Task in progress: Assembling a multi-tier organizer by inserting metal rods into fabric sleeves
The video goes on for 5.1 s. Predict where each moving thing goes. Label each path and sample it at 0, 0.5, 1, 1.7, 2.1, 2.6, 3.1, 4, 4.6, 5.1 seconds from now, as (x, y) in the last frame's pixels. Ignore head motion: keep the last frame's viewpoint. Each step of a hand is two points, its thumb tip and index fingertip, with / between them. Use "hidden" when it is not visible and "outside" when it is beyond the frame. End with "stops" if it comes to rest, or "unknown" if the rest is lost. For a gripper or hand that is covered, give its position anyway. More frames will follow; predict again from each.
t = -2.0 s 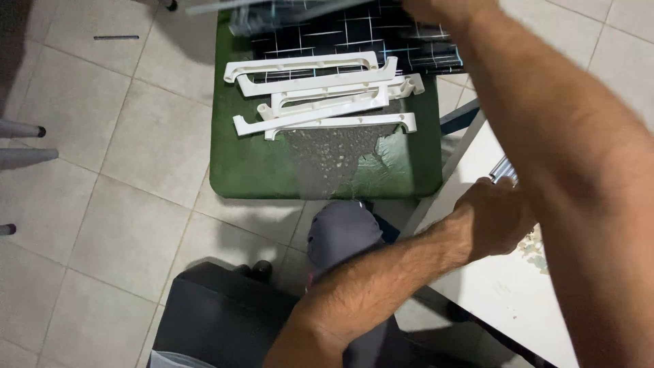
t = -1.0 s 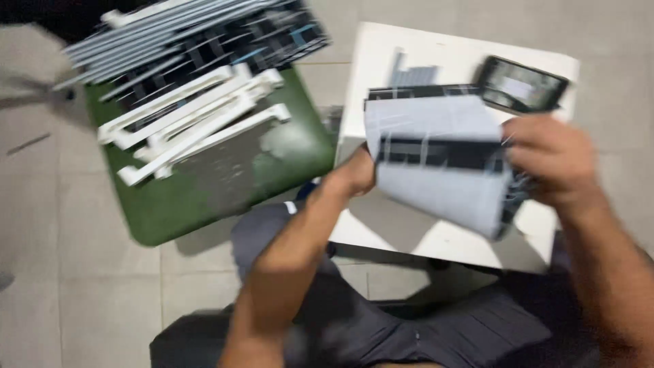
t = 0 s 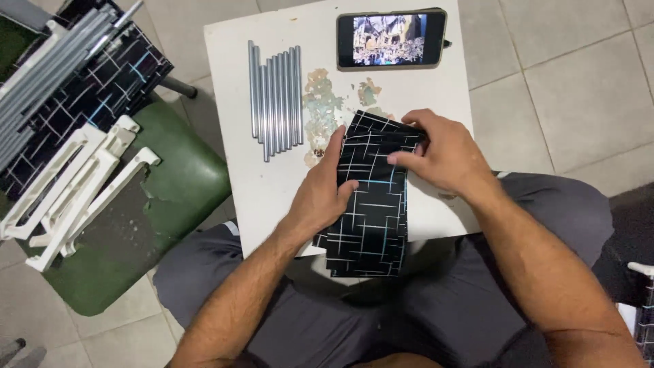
stack of black patterned fabric sleeves: (370, 194) (353, 186) (354, 204) (348, 213) (350, 205) (339, 201) (336, 199) (332, 212) stops
black patterned fabric sleeve: hidden hidden hidden hidden hidden hidden hidden (326, 198) (349, 207) (347, 208)
left hand: (359, 184)/(343, 125) (388, 265)/(385, 199) (353, 256)/(378, 231) (348, 286)/(346, 230) (303, 264)/(325, 231) (358, 220)/(356, 180) (374, 239)/(368, 181) (342, 217)/(353, 203) (339, 208)/(323, 160) (342, 207)/(328, 166)
right hand: (398, 149)/(405, 121) (414, 153)/(414, 130) (415, 167)/(414, 134) (399, 180)/(386, 142) (409, 178)/(396, 153) (391, 166)/(391, 147) (392, 152)/(393, 140) (389, 176)/(380, 175) (405, 170)/(393, 172) (388, 178)/(387, 151)

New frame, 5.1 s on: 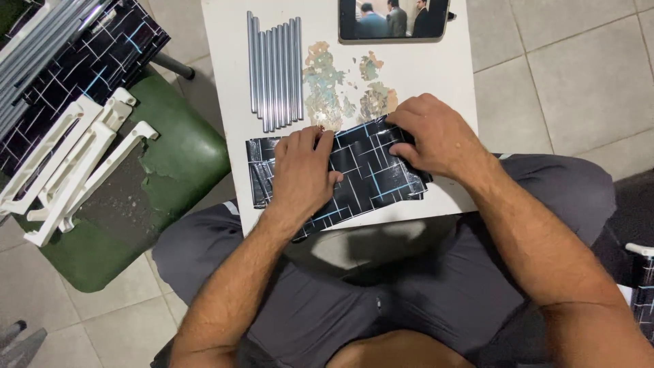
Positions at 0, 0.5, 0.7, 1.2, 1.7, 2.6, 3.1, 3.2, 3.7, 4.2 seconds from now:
black patterned fabric sleeve: (349, 176) (344, 176) (344, 176) (344, 176) (344, 176) (365, 179) (372, 182) (373, 182) (360, 189) (359, 188)
short metal rod: hidden hidden hidden (254, 65) (411, 137) (417, 126) (420, 136) (416, 139) (400, 147) (397, 147)
short metal rod: hidden hidden hidden hidden (418, 139) (427, 123) (428, 132) (424, 137) (408, 144) (405, 144)
left hand: (345, 178)/(332, 136) (264, 87)/(252, 90) (265, 87)/(251, 89) (248, 92)/(242, 97) (380, 176)/(376, 179) (370, 191)/(359, 154) (353, 158)/(351, 148) (319, 135)/(319, 123) (356, 163)/(362, 144) (345, 155)/(362, 147)
right hand: (392, 151)/(391, 123) (395, 151)/(391, 122) (395, 150)/(391, 122) (392, 150)/(394, 124) (398, 143)/(379, 148) (407, 151)/(417, 138) (399, 147)/(397, 140) (399, 146)/(399, 140) (379, 157)/(378, 143) (378, 153)/(396, 153)

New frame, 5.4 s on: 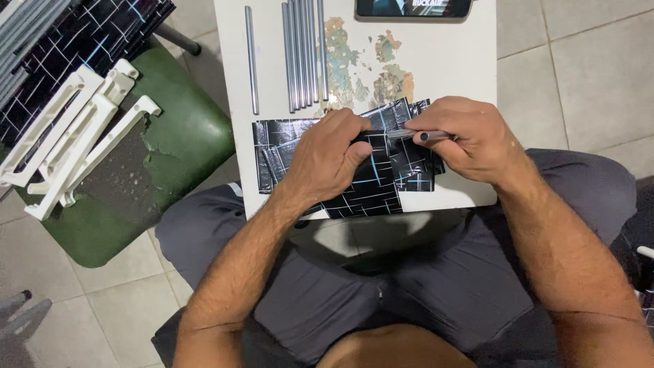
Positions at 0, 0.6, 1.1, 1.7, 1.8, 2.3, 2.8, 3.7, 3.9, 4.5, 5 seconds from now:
black patterned fabric sleeve: (364, 176) (359, 179) (360, 180) (386, 168) (395, 160) (384, 130) (383, 129) (380, 128) (379, 127) stops
short metal rod: (419, 134) (400, 141) (388, 144) (398, 124) (400, 107) (396, 71) stops
short metal rod: (439, 136) (415, 150) (414, 150) (462, 118) (467, 108) (444, 75) (482, 111) (462, 179) (460, 179) (457, 187) (454, 189)
left hand: (370, 145)/(369, 131) (375, 149)/(367, 142) (369, 149)/(377, 138) (360, 131)/(359, 114) (363, 136)/(367, 129) (409, 209)/(407, 206) (395, 208)/(404, 198) (390, 202)/(391, 198) (388, 202)/(377, 204) (394, 196)/(384, 195) (400, 198)/(391, 195)
right hand: (413, 133)/(405, 128) (410, 146)/(402, 134) (412, 151)/(395, 137) (442, 126)/(440, 119) (452, 115)/(452, 115) (440, 73)/(434, 71) (485, 122)/(477, 123) (466, 186)/(449, 176) (465, 186)/(449, 179) (455, 197)/(447, 187) (449, 198)/(441, 191)

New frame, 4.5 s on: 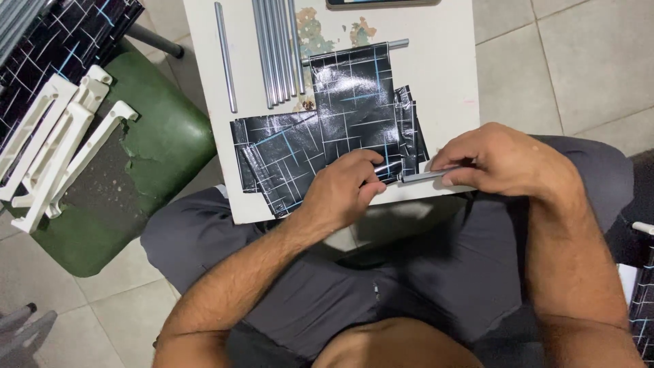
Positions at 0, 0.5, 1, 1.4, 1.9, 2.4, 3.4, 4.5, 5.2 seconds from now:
stack of black patterned fabric sleeves: (319, 155) (319, 155) (319, 155) (319, 155) (319, 155) (319, 155) (317, 161) (275, 171) (252, 168)
black patterned fabric sleeve: (357, 114) (356, 115) (356, 115) (353, 111) (352, 117) (372, 119) (412, 116) (421, 110) (406, 118)
black patterned fabric sleeve: hidden hidden hidden hidden hidden hidden hidden (277, 174) (257, 170)
short metal rod: (356, 52) (356, 52) (356, 52) (356, 52) (356, 52) (358, 57) (411, 41) (426, 33) (406, 43)
short metal rod: (441, 174) (438, 176) (418, 183) (421, 171) (402, 177) (398, 190) (412, 192) (417, 186) (407, 195)
left hand: (380, 187)/(370, 187) (386, 188)/(377, 186) (398, 193)/(390, 184) (380, 179)/(378, 181) (387, 180)/(389, 178) (394, 188)/(396, 190) (331, 158)/(327, 121) (259, 169)/(267, 149) (247, 158)/(259, 135)
right hand: (440, 184)/(433, 175) (434, 186)/(426, 179) (406, 193)/(414, 180) (430, 182)/(439, 183) (432, 177)/(446, 180) (435, 194)/(449, 197) (407, 155)/(405, 108) (414, 146)/(415, 99) (402, 162)/(397, 113)

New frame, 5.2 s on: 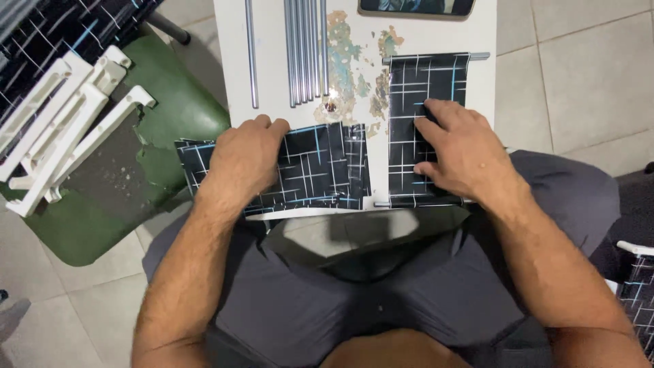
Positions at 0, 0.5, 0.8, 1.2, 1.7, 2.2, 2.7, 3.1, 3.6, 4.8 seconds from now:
black patterned fabric sleeve: (271, 169) (280, 165) (280, 165) (280, 165) (280, 165) (282, 160) (285, 163) (315, 151) (324, 149) (325, 150)
short metal rod: hidden hidden hidden (265, 43) (346, 53) (449, 67) (400, 103) (417, 120) (384, 149) (404, 152)
short metal rod: hidden hidden hidden (271, 46) (356, 57) (466, 72) (410, 106) (426, 119) (392, 148) (417, 151)
left hand: (267, 157)/(280, 135) (265, 76)/(244, 71) (299, 65)/(268, 59) (272, 73)/(252, 65) (312, 109)/(314, 115) (351, 175)/(348, 157) (360, 187)/(357, 158) (326, 169)/(348, 150) (348, 172)/(358, 159) (369, 183)/(358, 153)
right hand: (417, 171)/(417, 124) (409, 151)/(407, 107) (397, 133)/(396, 101) (392, 131)/(394, 110) (393, 137)/(382, 109) (453, 85)/(435, 87) (406, 116)/(406, 119) (393, 143)/(396, 128) (382, 160)/(384, 153) (403, 153)/(399, 150)

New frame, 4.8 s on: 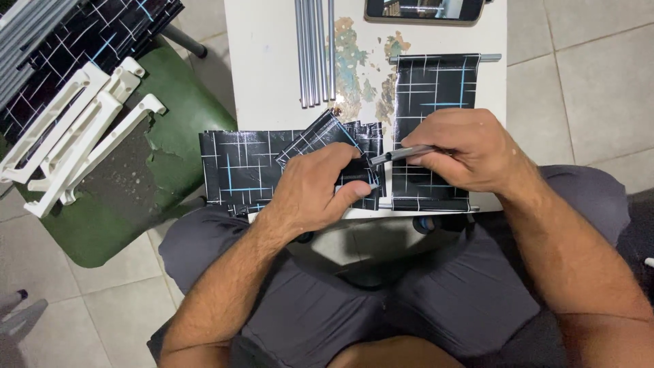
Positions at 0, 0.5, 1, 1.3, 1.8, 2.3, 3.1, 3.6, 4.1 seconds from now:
black patterned fabric sleeve: (329, 153) (330, 153) (322, 159) (322, 157) (321, 150) (327, 148) (335, 152) (394, 169) (397, 156)
short metal rod: (407, 152) (406, 156) (395, 163) (385, 177) (384, 169) (385, 167) (383, 141) (443, 124) (434, 91)
short metal rod: (421, 151) (420, 155) (404, 164) (388, 179) (402, 166) (427, 171) (467, 159) (476, 151) (433, 106)
left hand: (370, 185)/(360, 155) (369, 188)/(358, 164) (368, 178)/(361, 163) (375, 190)/(371, 175) (356, 177)/(363, 169) (355, 187)/(355, 173) (351, 187)/(343, 175) (334, 170)/(348, 152) (353, 212)/(362, 202)
right hand: (406, 153)/(402, 151) (408, 154)/(405, 153) (402, 162)/(403, 157) (391, 182)/(392, 172) (396, 167)/(394, 158) (396, 167)/(394, 155) (435, 145)/(446, 102) (442, 150)/(443, 123) (439, 108)/(443, 86)

